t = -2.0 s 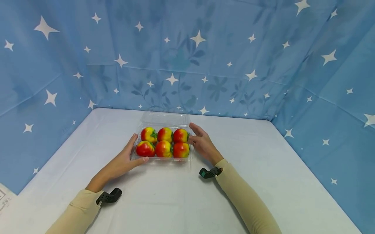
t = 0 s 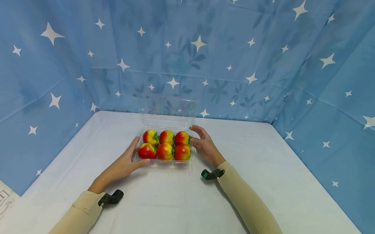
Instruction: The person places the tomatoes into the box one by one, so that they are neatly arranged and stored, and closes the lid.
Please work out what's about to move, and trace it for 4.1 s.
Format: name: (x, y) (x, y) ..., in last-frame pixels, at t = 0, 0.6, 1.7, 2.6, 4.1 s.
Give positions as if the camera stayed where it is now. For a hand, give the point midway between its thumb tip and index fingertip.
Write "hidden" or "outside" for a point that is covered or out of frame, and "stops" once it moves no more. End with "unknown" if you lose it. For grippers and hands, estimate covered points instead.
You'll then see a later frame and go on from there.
left hand: (146, 149) (145, 149) (136, 139) (138, 143) (139, 155)

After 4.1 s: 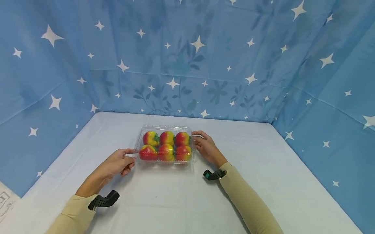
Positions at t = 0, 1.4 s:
right hand: (195, 136) (194, 147)

